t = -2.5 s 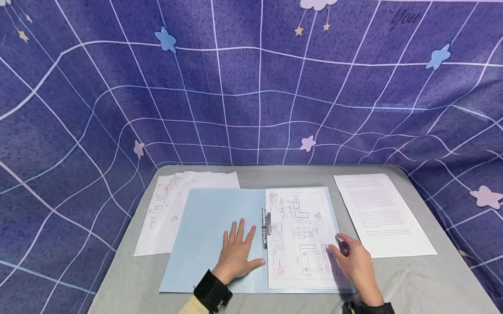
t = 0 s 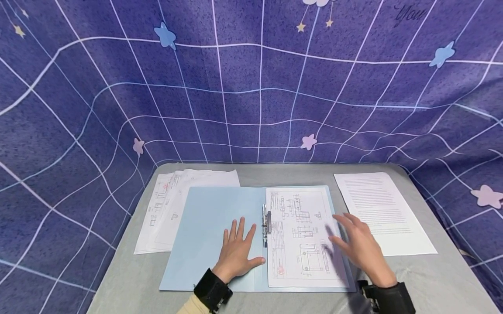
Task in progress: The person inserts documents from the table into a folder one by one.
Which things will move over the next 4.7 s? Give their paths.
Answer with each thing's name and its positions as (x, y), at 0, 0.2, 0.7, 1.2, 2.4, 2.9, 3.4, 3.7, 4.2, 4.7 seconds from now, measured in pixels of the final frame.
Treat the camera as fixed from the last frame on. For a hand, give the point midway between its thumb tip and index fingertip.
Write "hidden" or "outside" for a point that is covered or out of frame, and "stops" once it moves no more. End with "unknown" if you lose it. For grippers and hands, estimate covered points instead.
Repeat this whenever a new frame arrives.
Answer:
right hand: (327, 227) (343, 219) (377, 214) (403, 220) (403, 229) (401, 229) (404, 227) (412, 225) (414, 231) (421, 223)

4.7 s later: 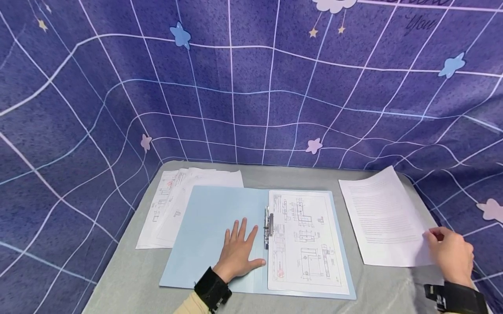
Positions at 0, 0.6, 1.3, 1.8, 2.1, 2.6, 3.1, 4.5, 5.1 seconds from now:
printed text sheet: (383, 218) (385, 209) (384, 207) (374, 211) (359, 216) (336, 224) (320, 229) (307, 239) (306, 239)
right hand: (425, 233) (435, 229) (437, 228) (423, 232) (405, 237) (375, 242) (355, 245) (337, 259) (335, 260)

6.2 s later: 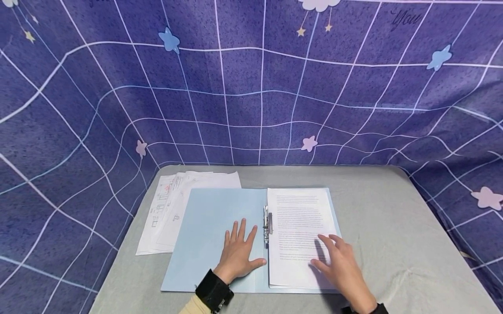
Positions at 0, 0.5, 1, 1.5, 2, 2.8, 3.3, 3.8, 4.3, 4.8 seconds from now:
right hand: (311, 249) (304, 257) stops

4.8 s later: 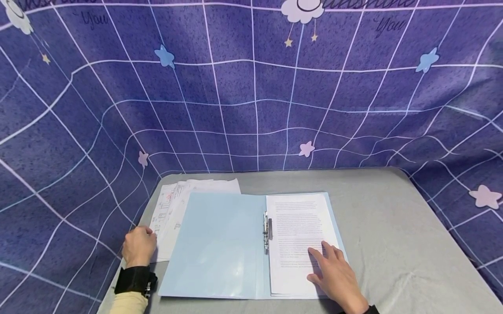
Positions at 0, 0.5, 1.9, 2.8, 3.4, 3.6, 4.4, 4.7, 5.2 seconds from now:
technical drawing sheet with many red stamps: (161, 217) (161, 217) (166, 215) (175, 196) (170, 189) (173, 183) (229, 206) (252, 215) (269, 218)
left hand: (147, 235) (148, 235) (144, 234) (130, 205) (117, 195) (121, 196) (188, 213) (206, 220) (222, 228)
right hand: (304, 263) (304, 263) (304, 263) (305, 263) (305, 264) (305, 264) (306, 253) (309, 231) (300, 229)

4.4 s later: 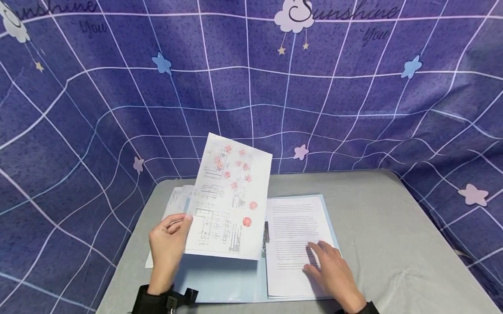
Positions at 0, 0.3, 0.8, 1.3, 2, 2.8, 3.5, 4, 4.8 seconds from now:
technical drawing sheet with many red stamps: (229, 199) (250, 208) (265, 215) (270, 218) (296, 218) (314, 229) (308, 237) (302, 241) (300, 243)
left hand: (185, 216) (204, 223) (219, 230) (223, 231) (228, 238) (235, 252) (246, 271) (249, 277) unknown
right hand: (303, 253) (305, 232) (296, 230) (295, 236) (326, 228) (343, 233) (335, 238) (329, 240) (326, 242)

